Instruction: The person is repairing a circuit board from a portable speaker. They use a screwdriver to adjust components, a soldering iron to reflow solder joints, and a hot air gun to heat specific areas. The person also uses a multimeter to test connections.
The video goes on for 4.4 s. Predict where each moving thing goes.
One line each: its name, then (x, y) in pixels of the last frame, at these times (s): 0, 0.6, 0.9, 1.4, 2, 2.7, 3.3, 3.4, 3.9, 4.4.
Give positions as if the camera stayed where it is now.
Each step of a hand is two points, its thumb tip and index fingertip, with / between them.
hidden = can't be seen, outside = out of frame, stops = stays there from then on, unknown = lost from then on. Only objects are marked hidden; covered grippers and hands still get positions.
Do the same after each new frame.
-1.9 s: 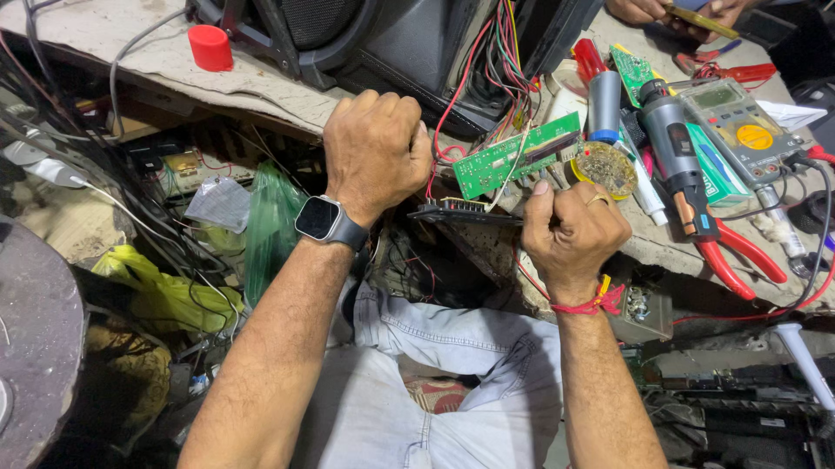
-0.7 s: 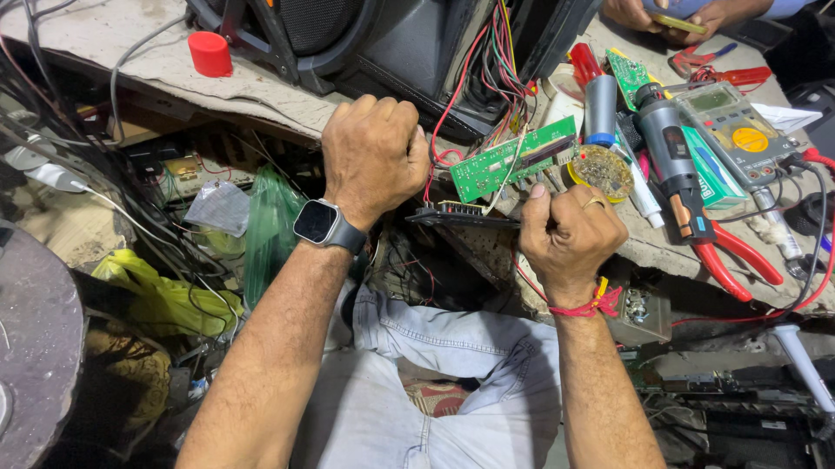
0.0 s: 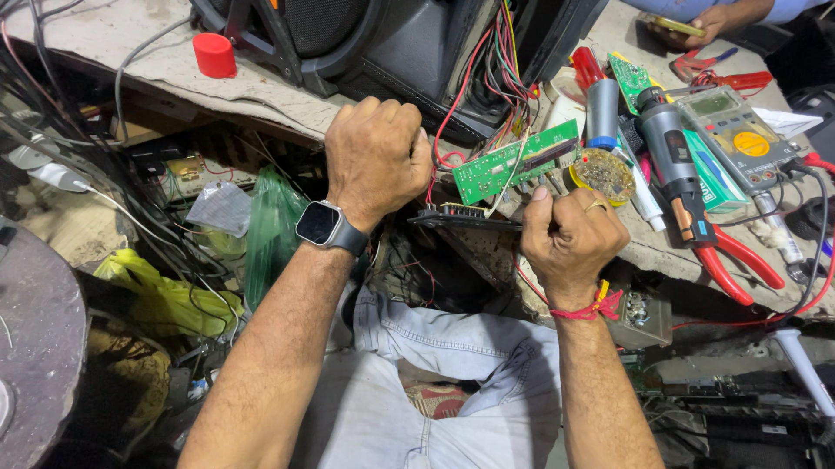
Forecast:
long green circuit board with display: (517, 162) (517, 162) (517, 162) (517, 162) (517, 162) (523, 155) (527, 160) (533, 157) (535, 143) (540, 145)
black plastic control faceplate: (472, 221) (472, 221) (472, 221) (472, 221) (472, 221) (472, 221) (472, 221) (472, 221) (472, 221) (504, 255)
left hand: (422, 135)/(407, 139) (419, 137)/(405, 141) (420, 136)/(405, 140) (421, 135)/(407, 141) (411, 158)/(394, 151) (504, 200)/(498, 139) (513, 191)/(503, 117) (515, 186)/(512, 116) (514, 175)/(485, 70) (522, 180)/(507, 71)
right hand: (542, 190)/(557, 224) (544, 190)/(560, 228) (544, 193)/(561, 229) (542, 192)/(558, 227) (543, 197)/(555, 225) (734, 310)/(710, 311) (790, 373)/(752, 354) (785, 374)/(743, 354) (680, 336)/(642, 318) (523, 285)/(517, 278)

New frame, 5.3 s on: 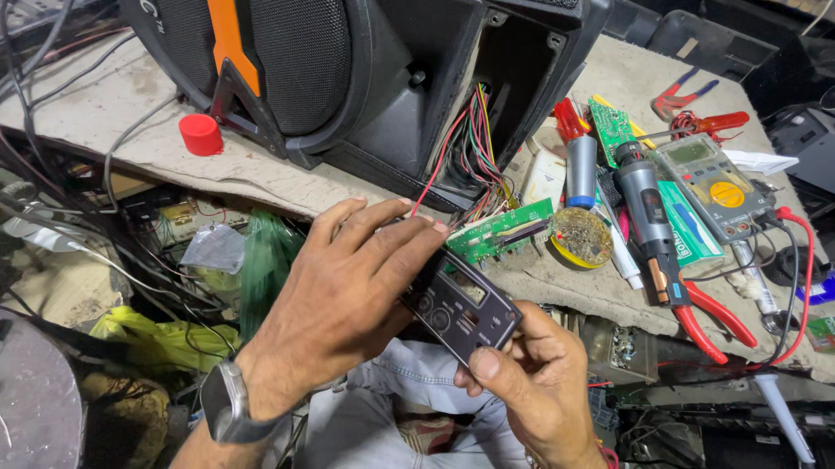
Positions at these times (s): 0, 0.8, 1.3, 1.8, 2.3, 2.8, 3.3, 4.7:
long green circuit board with display: (497, 233) (497, 233) (483, 234) (518, 234) (515, 225) (513, 225) (508, 220) (487, 228)
black plastic control faceplate: (450, 297) (377, 155) (385, 153) (390, 184) (374, 199) stops
left hand: (406, 313)/(437, 224) (369, 160)/(363, 158) (370, 145)/(364, 188) (379, 173)/(390, 206) (441, 270)/(391, 228) (488, 280)/(456, 186) (482, 278)/(431, 174) (466, 268)/(413, 170)
right hand: (485, 358)/(474, 324) (544, 259)/(549, 236) (555, 239)/(547, 227) (612, 220)/(585, 216) (602, 206)/(589, 208) (610, 211)/(580, 208) (560, 283)/(575, 292) (644, 137)/(693, 105)

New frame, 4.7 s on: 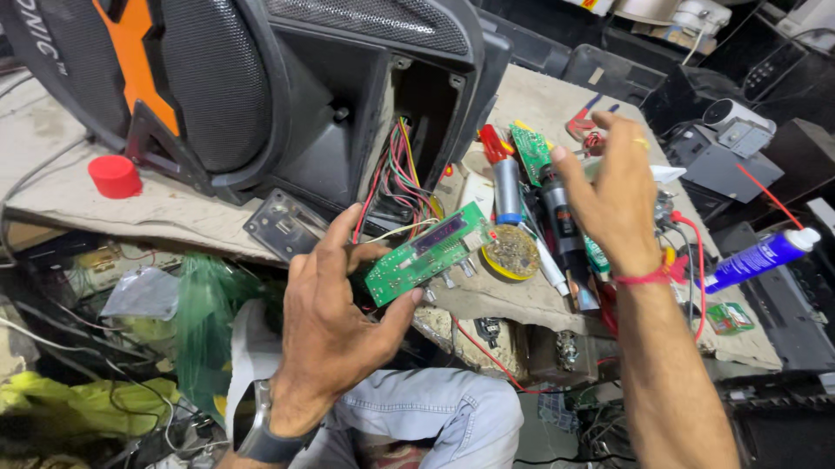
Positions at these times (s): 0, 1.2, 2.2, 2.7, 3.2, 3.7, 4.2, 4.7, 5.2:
long green circuit board with display: (427, 254) (428, 254) (412, 233) (343, 213) (307, 215) (303, 213) (306, 218) (315, 219) (317, 221)
left hand: (413, 293)/(351, 204) (411, 297)/(354, 203) (390, 281)/(355, 198) (340, 266)/(336, 191) (305, 266)/(340, 227) (307, 258)/(342, 235) (306, 267)/(341, 232) (308, 263)/(343, 216) (305, 263)/(329, 199)
right hand: (562, 156)/(598, 126) (437, 330)/(459, 270) (459, 292)/(458, 280) (458, 275)/(467, 258) (463, 270)/(479, 259) (454, 269)/(466, 266) (454, 267)/(464, 266) stops

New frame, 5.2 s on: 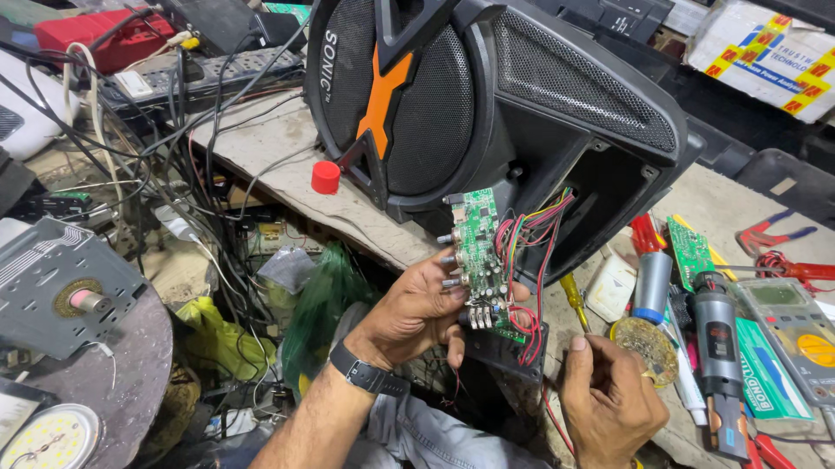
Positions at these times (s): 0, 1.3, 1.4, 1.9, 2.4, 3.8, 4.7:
long green circuit board with display: (478, 257) (482, 257) (481, 258) (489, 262) (538, 299) (572, 313) (564, 312)
yellow-handled screwdriver: (578, 306) (578, 306) (578, 306) (578, 306) (575, 294) (661, 455) (654, 442)
left hand: (463, 286)/(495, 242) (467, 292)/(500, 251) (469, 291)/(503, 255) (476, 298)/(503, 253) (514, 337)/(482, 230) (543, 352)/(535, 256) (536, 348)/(523, 261)
right hand: (580, 338)/(593, 340) (582, 339)/(594, 340) (582, 339)/(593, 340) (582, 337)/(592, 339) (574, 303)/(605, 299) (601, 384)/(622, 388) (598, 379)/(614, 381)

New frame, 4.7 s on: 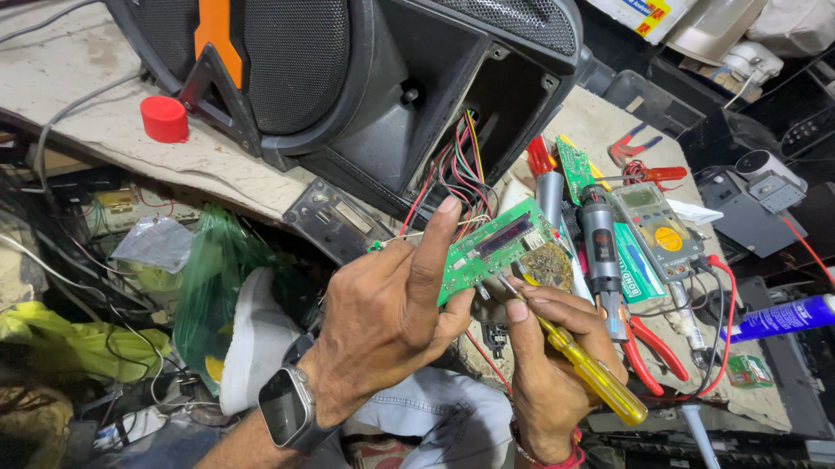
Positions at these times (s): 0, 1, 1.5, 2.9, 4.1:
yellow-handled screwdriver: (574, 353) (557, 358) (606, 306) hidden hidden
soldering iron with pale blue handle: (697, 423) (697, 423) (697, 423) (697, 423) (628, 408)
left hand: (461, 290)/(440, 200) (460, 292)/(436, 199) (451, 294)/(434, 203) (474, 301)/(426, 171) (464, 302)/(433, 191)
right hand: (520, 306)/(535, 305) (496, 310)/(512, 306) (547, 285)/(597, 250) (690, 414)/(666, 413) (628, 418)/(631, 397)

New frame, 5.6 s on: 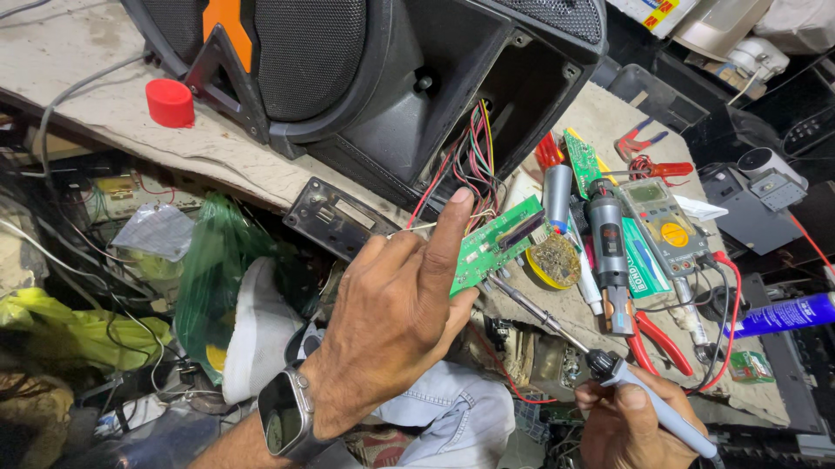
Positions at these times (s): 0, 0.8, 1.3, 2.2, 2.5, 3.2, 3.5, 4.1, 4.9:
soldering iron with pale blue handle: (621, 375) (615, 366) (588, 349) (593, 356) (591, 356) (593, 358) (593, 360) (617, 365) (595, 357)
left hand: (471, 299)/(455, 190) (471, 297)/(460, 210) (466, 294)/(457, 224) (463, 291)/(462, 224) (458, 280)/(463, 223) (461, 287)/(462, 222) (460, 289)/(462, 222) (463, 291)/(458, 225) (461, 291)/(455, 225)
right hand: (637, 389)/(624, 374) (637, 377)/(612, 367) (608, 354)/(589, 347) (611, 368)/(590, 359) (610, 369)/(589, 358) (612, 369)/(589, 358) (611, 370)/(587, 358) (641, 380)/(612, 363) (612, 368)/(594, 357)

